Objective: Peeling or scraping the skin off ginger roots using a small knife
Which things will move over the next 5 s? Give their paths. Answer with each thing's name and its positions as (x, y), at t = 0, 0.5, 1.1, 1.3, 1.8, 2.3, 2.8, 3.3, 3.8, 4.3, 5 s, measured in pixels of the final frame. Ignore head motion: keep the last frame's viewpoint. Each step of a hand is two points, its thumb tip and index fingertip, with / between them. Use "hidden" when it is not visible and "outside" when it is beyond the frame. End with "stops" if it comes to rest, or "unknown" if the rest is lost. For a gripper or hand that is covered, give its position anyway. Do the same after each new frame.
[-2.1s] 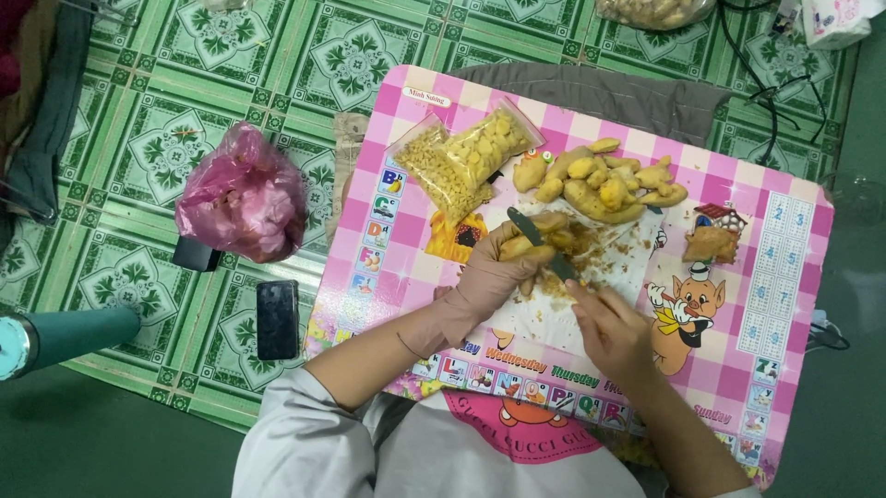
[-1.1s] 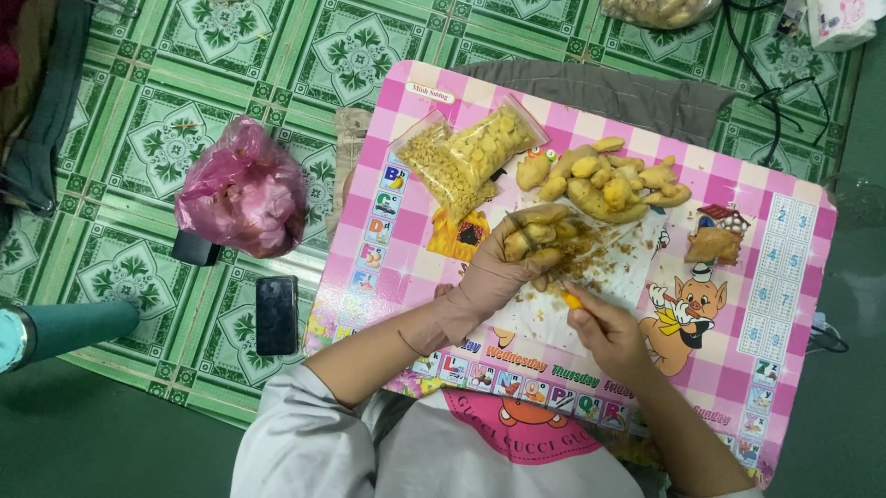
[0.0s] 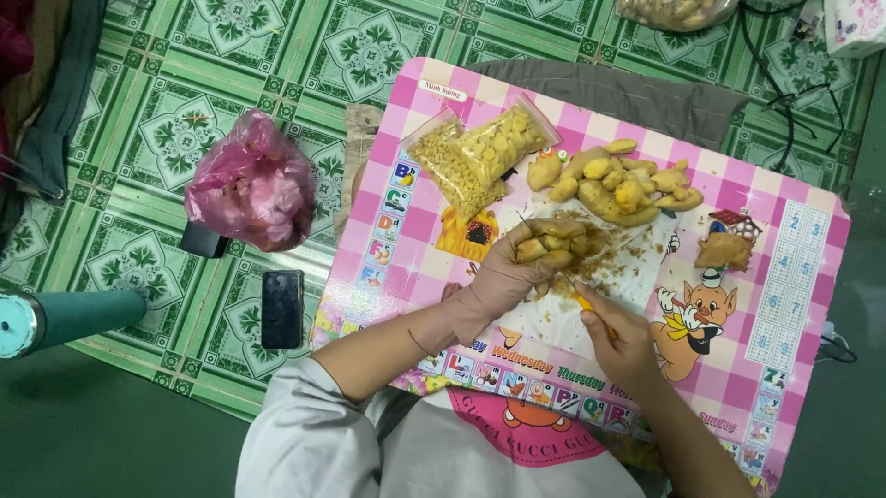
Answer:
small knife with yellow handle: (568, 281) (568, 280) (572, 270) (574, 268) (573, 267) (578, 269) (583, 273) (582, 299) (599, 268) (589, 286) (583, 285)
left hand: (575, 254)/(567, 229) (567, 248)/(565, 219) (565, 256)/(562, 206) (574, 263)/(575, 203) (571, 265)/(568, 234) (574, 264)/(571, 231) (570, 264)/(575, 220) (572, 277)/(575, 247) (565, 257)/(569, 223) (580, 265)/(582, 209) (574, 259)/(571, 220)
right hand: (591, 315)/(579, 286) (590, 314)/(579, 286) (595, 311)/(584, 281) (601, 310)/(586, 278) (591, 307)/(584, 281) (595, 307)/(589, 281) (604, 302)/(596, 296) (609, 305)/(596, 304) (623, 292)/(606, 287) (611, 304)/(602, 299) (601, 313)/(603, 302)

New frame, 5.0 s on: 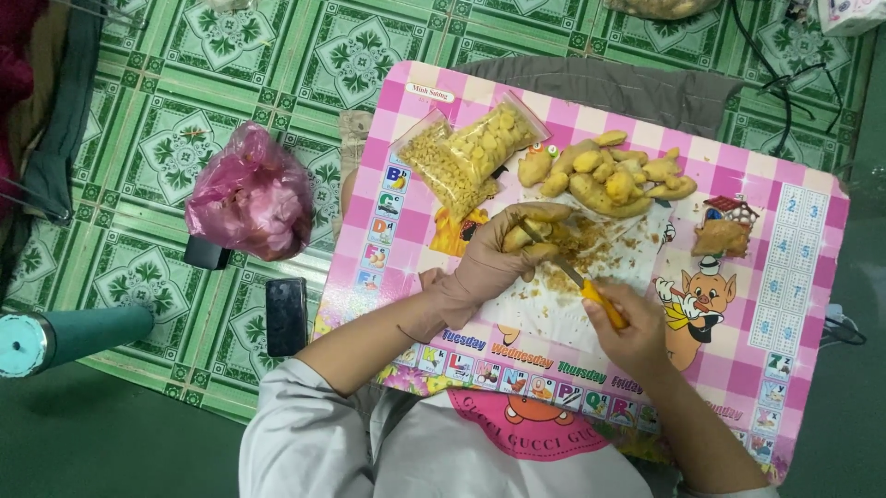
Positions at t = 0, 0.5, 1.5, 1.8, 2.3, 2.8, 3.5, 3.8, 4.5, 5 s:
left hand: (557, 248)/(554, 210) (558, 253)/(554, 209) (563, 255)/(553, 212) (558, 257)/(547, 212) (565, 260)/(548, 198) (548, 244)/(547, 191) (560, 256)/(557, 213) (559, 257)/(556, 224) (552, 262)/(546, 234) (553, 265)/(550, 249)
right hand: (592, 303)/(594, 291) (585, 306)/(591, 293) (580, 308)/(584, 299) (583, 307)/(586, 300) (586, 306)/(589, 295) (599, 297)/(588, 290) (585, 300)/(570, 307) stops

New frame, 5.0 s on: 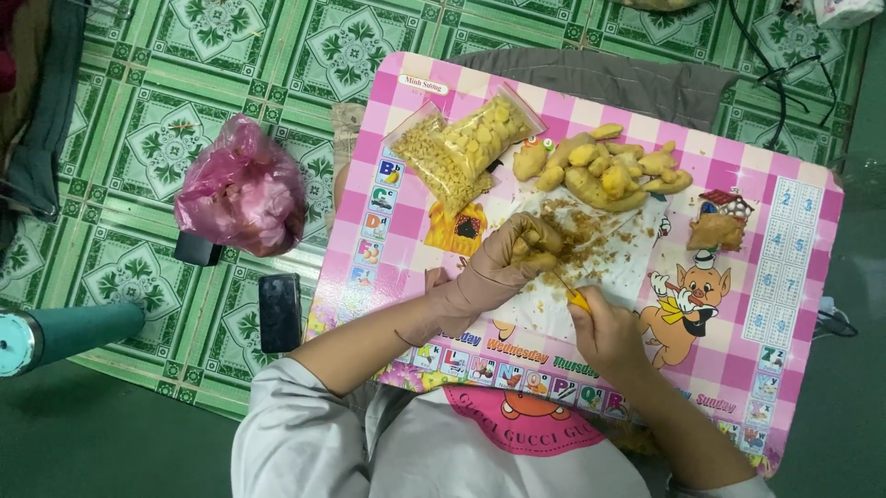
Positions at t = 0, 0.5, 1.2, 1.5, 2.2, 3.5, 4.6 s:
small knife with yellow handle: (563, 284) (562, 280) (559, 280) (562, 282) (562, 280) (567, 275) (581, 269)
left hand: (554, 260)/(550, 245) (554, 262)/(547, 246) (551, 258)/(548, 244) (556, 261)/(552, 238) (558, 274)/(561, 235) (560, 268)/(569, 265) (558, 261)/(556, 239)
right hand: (576, 304)/(573, 306) (576, 302)/(568, 306) (572, 299)/(564, 303) (575, 300)/(568, 299) (575, 302)/(572, 299) (580, 294)/(590, 278) (591, 293)/(585, 290)

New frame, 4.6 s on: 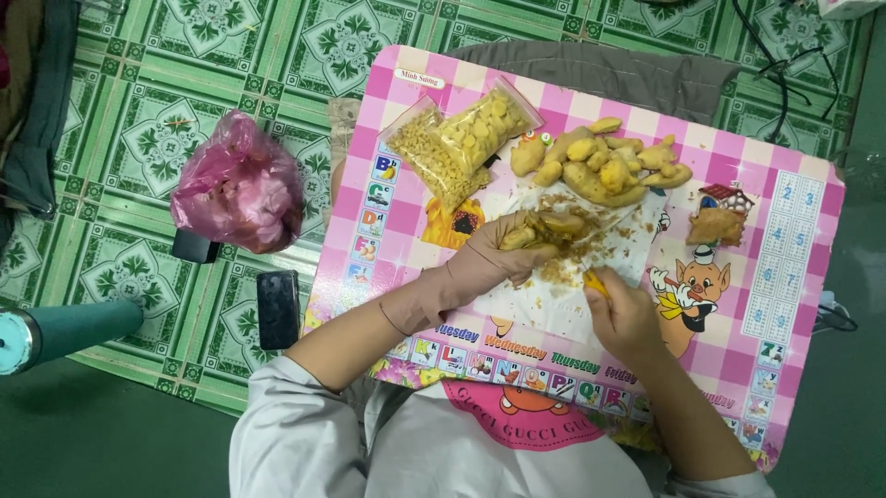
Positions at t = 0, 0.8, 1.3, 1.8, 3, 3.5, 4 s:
ginger root piece: (523, 237) (532, 246) (534, 252) (533, 249) (525, 254) (526, 251) (528, 248)
left hand: (556, 256)/(555, 234) (551, 269)/(560, 255) (555, 278)/(571, 256) (554, 281)/(570, 236) (541, 264)/(540, 251) (547, 268)/(543, 242) (556, 275)/(555, 227)
right hand: (590, 289)/(584, 285) (582, 275)/(593, 257) (589, 280)/(591, 268) (584, 289)/(592, 270) (584, 286)/(590, 265) (582, 282)/(593, 266) (596, 268)/(608, 257)

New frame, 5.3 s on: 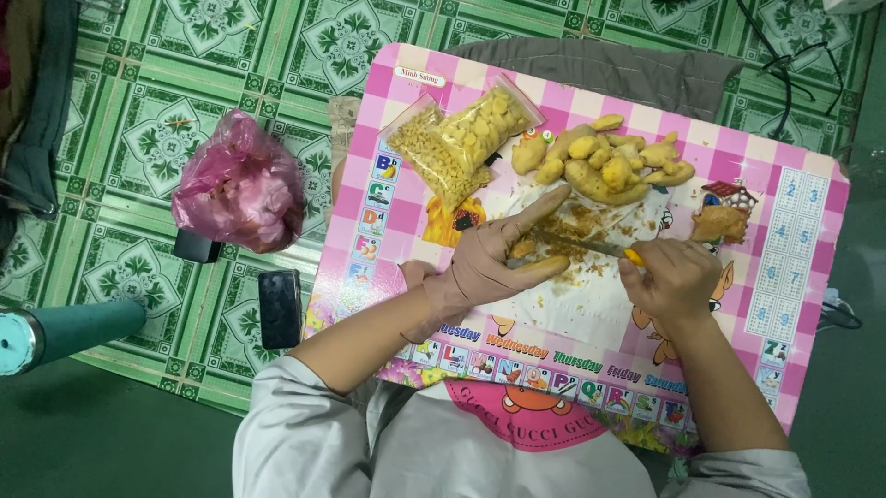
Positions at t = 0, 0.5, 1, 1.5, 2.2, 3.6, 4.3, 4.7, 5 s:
small knife with yellow handle: (604, 248) (600, 249) (608, 242) (609, 246) (612, 248) (629, 248) stops
left hand: (556, 289)/(555, 202) (558, 272)/(552, 188) (555, 271)/(549, 189) (561, 280)/(560, 196) (555, 270)/(567, 222) (557, 276)/(559, 209) (559, 272)/(559, 208) (559, 269)/(558, 227) (556, 266)/(549, 216)
right hand: (618, 261)/(635, 255) (613, 264)/(633, 252) (627, 244)/(641, 248) (624, 245)/(638, 252) (628, 246)/(644, 248) (645, 241)/(659, 248) stops

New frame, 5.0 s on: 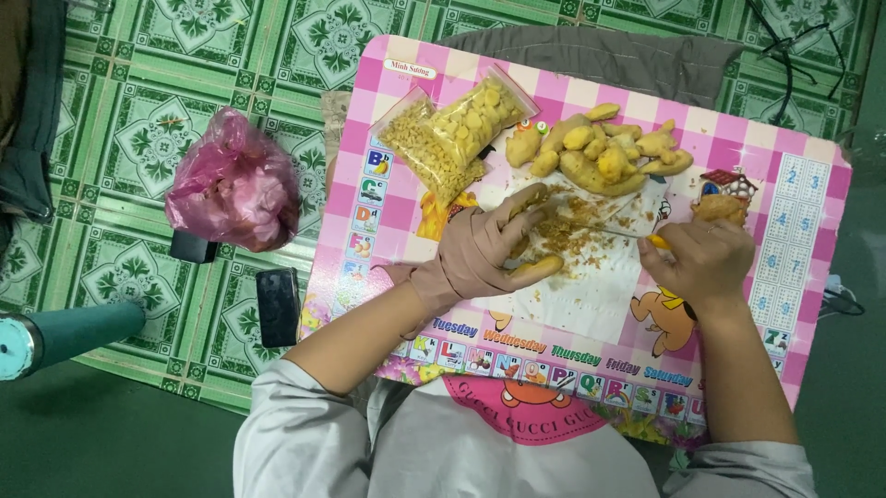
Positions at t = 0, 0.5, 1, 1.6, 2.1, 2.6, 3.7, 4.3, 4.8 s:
small knife with yellow handle: (633, 235) (633, 232) (633, 234) (634, 232) (606, 248) (599, 248) (583, 259) (610, 237) (623, 229)
ginger root piece: (521, 246) (518, 245) (516, 240) (515, 231) (525, 252) (532, 266) (533, 253) (535, 235) (536, 218)
left hand: (553, 258)/(544, 207) (551, 251)/(548, 209) (545, 241)/(550, 202) (542, 244)/(543, 217) (566, 265)/(569, 216) (566, 279)/(574, 238) (561, 272)/(576, 247) (548, 237)/(555, 228) (561, 226)/(559, 220)
right hand: (647, 228)/(662, 240) (653, 226)/(667, 241) (651, 227)/(667, 243) (652, 229)/(665, 238) (627, 249)/(634, 265) (621, 247)/(628, 268) (601, 260)/(613, 267) (630, 243)/(637, 254) (643, 231)/(647, 244)

